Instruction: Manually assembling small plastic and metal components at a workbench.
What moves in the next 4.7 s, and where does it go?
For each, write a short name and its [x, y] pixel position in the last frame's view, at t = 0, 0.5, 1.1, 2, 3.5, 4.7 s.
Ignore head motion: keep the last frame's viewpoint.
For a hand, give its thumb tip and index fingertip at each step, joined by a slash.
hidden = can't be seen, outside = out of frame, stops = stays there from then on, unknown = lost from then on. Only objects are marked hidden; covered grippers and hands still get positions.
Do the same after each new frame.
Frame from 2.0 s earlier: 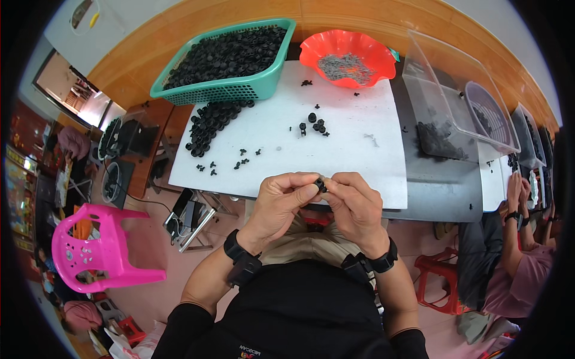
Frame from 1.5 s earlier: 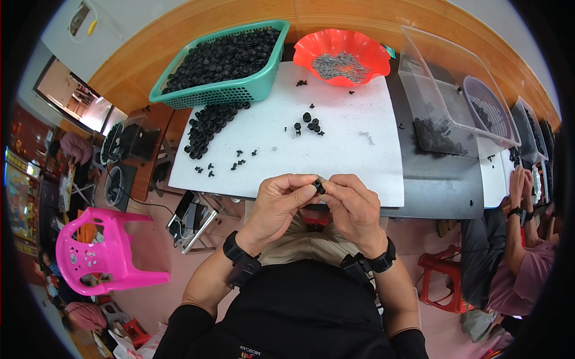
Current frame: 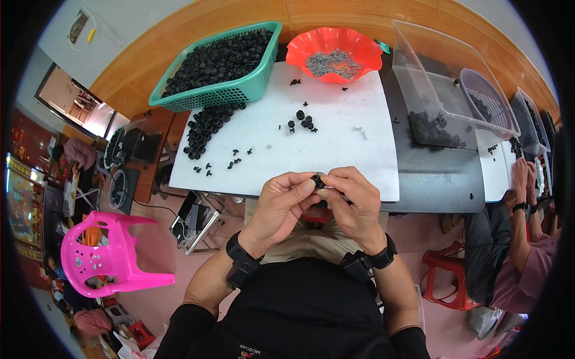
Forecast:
black plastic cap assembly: [318, 181] [322, 183] [329, 189] [319, 214] [249, 124] hidden
left hand: [307, 184]/[314, 175] [311, 186]/[319, 179] [321, 194]/[326, 185] [311, 213]/[310, 200] [247, 130]/[246, 126] [211, 139]/[207, 131]
right hand: [323, 189]/[323, 176] [328, 188]/[329, 179] [332, 194]/[334, 191] [315, 221]/[308, 207] [338, 190]/[333, 184] [342, 192]/[338, 184]

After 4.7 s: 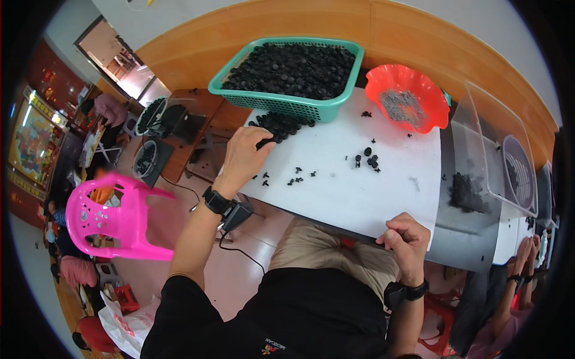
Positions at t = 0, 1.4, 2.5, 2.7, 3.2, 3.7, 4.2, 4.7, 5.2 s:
round black plastic cap: [262, 144] [342, 190] stops
small black plastic insert: [375, 165] [375, 165] [361, 218] [363, 221] [369, 229] [372, 231] [377, 232] [383, 225] [386, 225]
thin metal pin: hidden hidden hidden hidden hidden hidden [418, 187] [411, 207] [392, 226]
left hand: [271, 146]/[268, 136] [341, 195]/[343, 188] [354, 216]/[358, 212] [358, 219]/[361, 215] [363, 228]/[368, 224] [366, 231]/[373, 227] [371, 231]/[378, 227] [376, 226]/[382, 220] [378, 225]/[384, 219]
right hand: [387, 233]/[386, 224] [377, 172]/[383, 165] [360, 229]/[364, 215] [381, 216]/[385, 203] [417, 189]/[419, 183] [422, 192]/[421, 188] [422, 193]/[422, 188] [414, 208]/[413, 201] [393, 229]/[393, 225]

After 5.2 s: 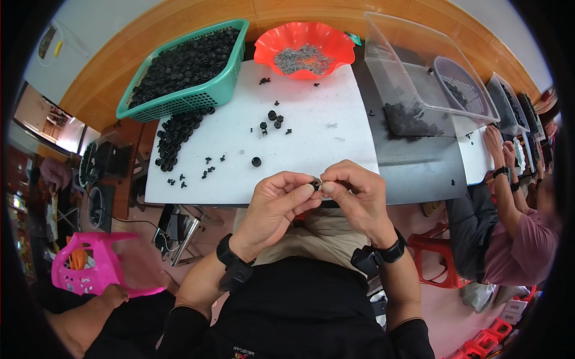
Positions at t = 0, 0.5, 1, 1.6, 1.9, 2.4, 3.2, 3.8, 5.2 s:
left hand: [305, 188]/[311, 179] [307, 188]/[313, 180] [309, 191]/[314, 183] [314, 191]/[322, 182] [315, 191]/[322, 181] [314, 190]/[320, 181] [315, 189]/[318, 180] [316, 185]/[326, 179] [310, 181]/[320, 178]

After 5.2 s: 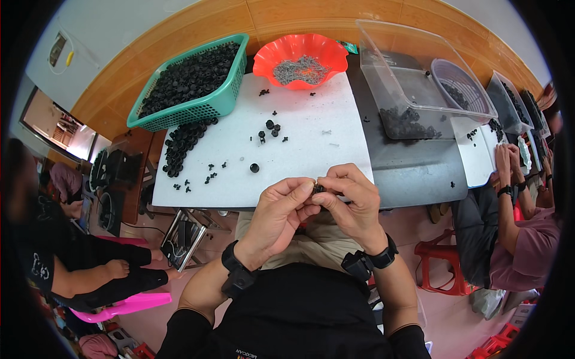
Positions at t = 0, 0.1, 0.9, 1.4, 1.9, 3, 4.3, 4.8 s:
round black plastic cap: [254, 168] [254, 168] [254, 168] [254, 168] [254, 168] [281, 180] [271, 180] [273, 181]
small black plastic insert: [319, 188] [320, 187] [316, 189] [315, 191] [321, 185] [291, 171] [280, 182] [282, 183]
thin metal pin: [321, 187] [322, 187] hidden hidden [317, 184] [285, 170] hidden hidden
left hand: [303, 185]/[313, 183] [304, 185]/[314, 183] [303, 189]/[310, 183] [304, 193]/[310, 184] [257, 175]/[248, 157] [278, 188]/[280, 175] [265, 186]/[268, 174] [267, 185]/[270, 177]
right hand: [316, 196]/[318, 179] [316, 196]/[320, 180] [314, 197]/[317, 181] [313, 200]/[316, 185] [317, 192]/[321, 182] [288, 181]/[290, 166] [281, 191]/[281, 178] [283, 191]/[282, 177]

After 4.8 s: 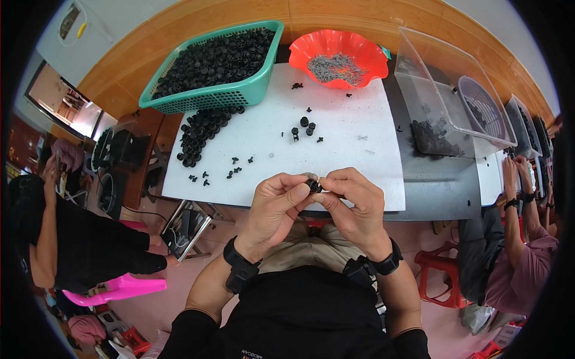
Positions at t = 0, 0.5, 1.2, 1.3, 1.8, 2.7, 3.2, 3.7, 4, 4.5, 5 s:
round black plastic cap: [311, 185] [313, 186] [317, 186] [316, 186] [316, 187] [324, 192] [327, 190] [328, 196] [331, 199] [331, 203] [281, 146]
right hand: [317, 196]/[320, 182] [318, 196]/[323, 184] [318, 196]/[323, 185] [317, 196]/[323, 185] [317, 196]/[322, 186] [325, 199]/[328, 192] [325, 195]/[330, 190] [324, 202]/[322, 186] [326, 203]/[325, 192] [324, 209]/[327, 198] [324, 208]/[326, 188]

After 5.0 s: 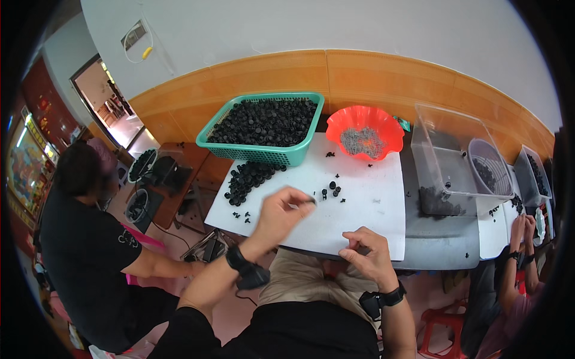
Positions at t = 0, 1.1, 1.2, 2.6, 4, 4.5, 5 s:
thin metal pin: hidden hidden hidden hidden [381, 212] [361, 230] [360, 229]
left hand: [310, 204]/[307, 199] [314, 204]/[313, 194] [330, 206]/[329, 195] [336, 193]/[334, 187] [352, 233]/[354, 227] [356, 232]/[359, 231] [352, 236]/[356, 228]
right hand: [340, 253]/[343, 237] [346, 243]/[346, 236] [346, 242]/[346, 236] [353, 236]/[353, 232] [384, 217]/[385, 212] [362, 234]/[364, 228] [361, 232]/[361, 228]

